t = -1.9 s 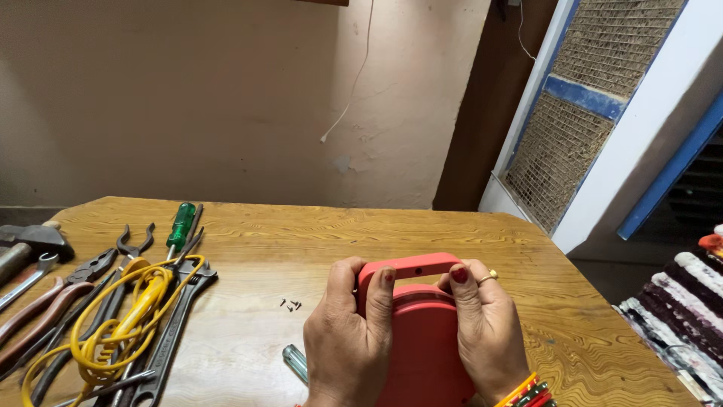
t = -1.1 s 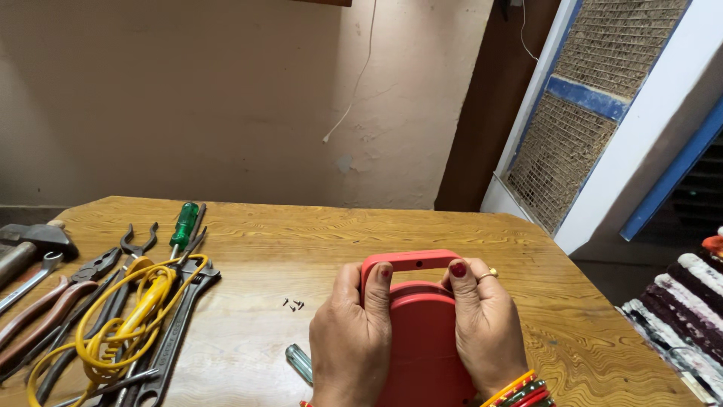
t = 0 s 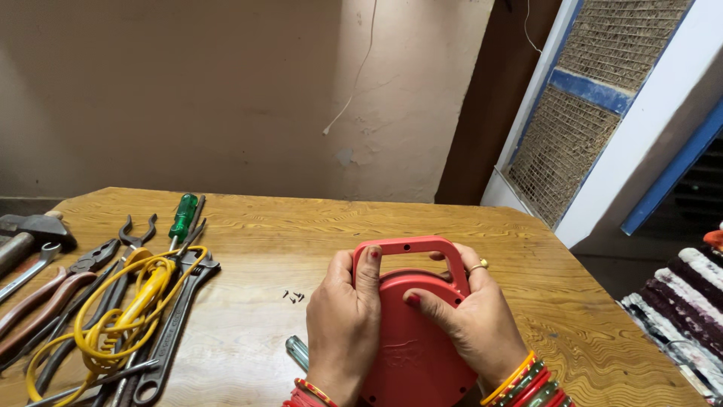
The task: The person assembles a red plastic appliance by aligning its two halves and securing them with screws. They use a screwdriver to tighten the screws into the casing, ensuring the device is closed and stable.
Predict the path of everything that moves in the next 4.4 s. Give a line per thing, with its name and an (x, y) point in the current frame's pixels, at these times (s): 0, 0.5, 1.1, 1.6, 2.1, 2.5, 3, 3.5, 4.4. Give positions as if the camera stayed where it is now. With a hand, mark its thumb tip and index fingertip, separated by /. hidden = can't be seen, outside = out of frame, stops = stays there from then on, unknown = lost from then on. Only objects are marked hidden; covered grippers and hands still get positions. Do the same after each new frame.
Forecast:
red plastic extension cord reel: (412, 326) (413, 332) (418, 354) (413, 366) stops
left hand: (371, 249)/(371, 270) (396, 314)/(388, 309) (399, 332)/(391, 343) (395, 345)/(380, 354) (395, 345)/(357, 336) (391, 345)/(360, 323) (420, 363)/(363, 320) (417, 362)/(358, 320) (423, 366)/(391, 336)
right hand: (416, 295)/(428, 254) (421, 278)/(422, 262) (418, 295)/(419, 293) (416, 308)/(414, 301) (434, 324)/(435, 284) (460, 317)/(441, 288) (445, 309)/(431, 281) (489, 298)/(459, 308) (465, 360)/(446, 339)

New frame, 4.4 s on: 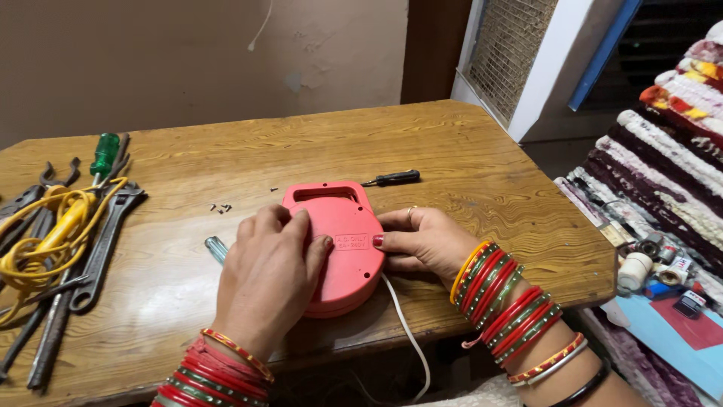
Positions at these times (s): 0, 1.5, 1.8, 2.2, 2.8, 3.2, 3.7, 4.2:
left hand: (329, 241)/(304, 224) (358, 261)/(316, 209) (369, 277)/(315, 214) (370, 288)/(313, 212) (375, 290)/(316, 209) (374, 292)/(312, 212) (375, 282)/(313, 209) (374, 285)/(316, 206)
right hand: (379, 237)/(369, 226) (385, 249)/(373, 224) (386, 251)/(371, 224) (380, 247)/(369, 221) (356, 232)/(347, 197) (348, 241)/(346, 200) (351, 238)/(347, 198) (355, 235)/(349, 197)

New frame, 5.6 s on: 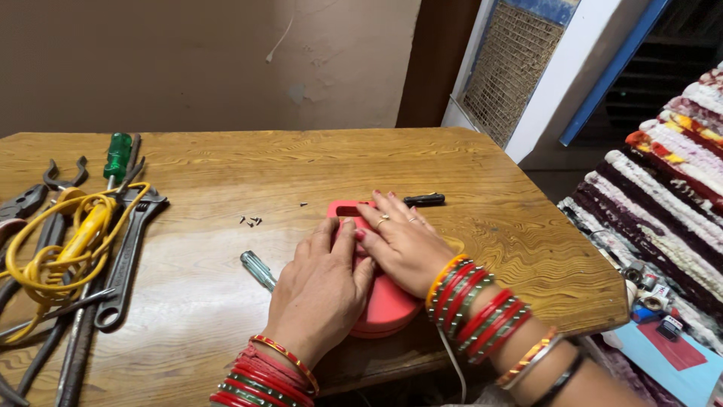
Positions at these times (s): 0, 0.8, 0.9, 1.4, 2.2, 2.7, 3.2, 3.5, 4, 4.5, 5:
left hand: (371, 258)/(348, 216) (365, 259)/(344, 220) (363, 258)/(339, 216) (347, 242)/(327, 217) (360, 235)/(343, 212) (359, 236)/(341, 214) (361, 233)/(337, 205) (362, 233)/(337, 212) (356, 233)/(339, 200) stops
right hand: (362, 235)/(363, 202) (356, 233)/(362, 206) (357, 234)/(363, 209) (363, 240)/(361, 207) (367, 240)/(394, 193) (368, 242)/(391, 204) stops

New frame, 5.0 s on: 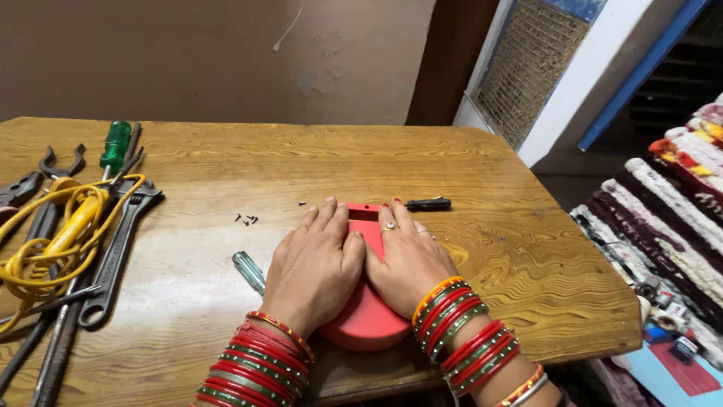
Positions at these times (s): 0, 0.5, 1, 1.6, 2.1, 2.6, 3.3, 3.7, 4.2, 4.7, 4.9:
red plastic extension cord reel: (364, 275) (362, 277) (364, 277) (364, 277) (365, 276) (364, 273) (367, 259) (360, 256) (358, 256) (363, 249) (366, 250)
left hand: (354, 237)/(337, 205) (354, 236)/(337, 206) (353, 233)/(333, 205) (343, 220)/(320, 241) (343, 212)/(319, 251) (359, 219)/(332, 248) (357, 203)/(329, 231) (348, 201)/(322, 227) (336, 198)/(314, 222) (358, 213)/(324, 237) (358, 214)/(327, 235)
right hand: (368, 245)/(389, 208) (368, 243)/(388, 208) (364, 244)/(389, 208) (360, 243)/(392, 208) (362, 245)/(392, 206) (364, 243)/(395, 203) (405, 209)/(384, 209) (377, 208)/(368, 223) (373, 207)/(369, 221) (391, 198)/(374, 214) (389, 201)/(374, 210)

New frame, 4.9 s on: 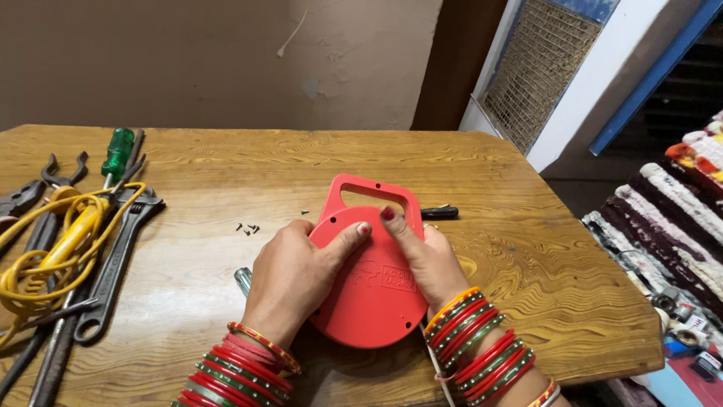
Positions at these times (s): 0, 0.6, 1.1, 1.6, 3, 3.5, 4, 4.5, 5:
red plastic extension cord reel: (369, 265) (366, 263) (363, 263) (364, 260) (366, 264) (366, 269) (362, 273) (360, 281) (363, 286)
left hand: (361, 228)/(329, 248) (351, 222)/(318, 242) (356, 228)/(326, 247) (361, 228)/(324, 238) (349, 215)/(321, 243) (349, 218)/(320, 251) (346, 224)/(318, 254) (342, 234)/(307, 253) (351, 246)/(329, 228)
right hand: (394, 214)/(378, 222) (375, 221)/(373, 228) (374, 221)/(371, 227) (375, 220)/(372, 226) (375, 221)/(369, 229) (381, 228)/(390, 213) (374, 240)/(404, 202) (367, 244)/(396, 202) (368, 250)/(405, 202)

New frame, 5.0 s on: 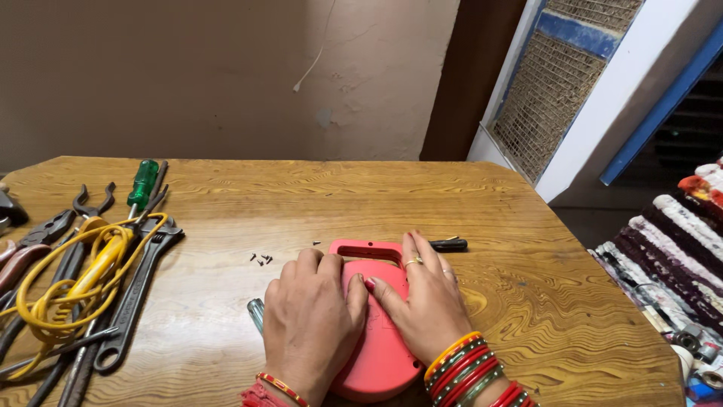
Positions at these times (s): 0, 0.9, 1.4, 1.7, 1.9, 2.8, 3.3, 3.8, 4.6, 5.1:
red plastic extension cord reel: (371, 318) (373, 319) (366, 322) (370, 324) (371, 323) (375, 328) (375, 327) (388, 325) stops
left hand: (359, 278)/(338, 259) (353, 279)/(340, 278) (340, 276)/(325, 229) (341, 290)/(331, 272) (346, 315)/(334, 254) (355, 380)/(324, 283) (354, 380)/(323, 274) (319, 315)/(322, 295) (324, 302)/(325, 322) (324, 307)/(323, 322)
right hand: (376, 281)/(412, 233) (377, 285)/(390, 246) (357, 289)/(383, 243) (357, 293)/(380, 242) (361, 295)/(379, 247) (364, 312)/(360, 251) (350, 310)/(373, 257) (368, 328)/(362, 261) (368, 335)/(360, 262) (368, 334)/(363, 257)

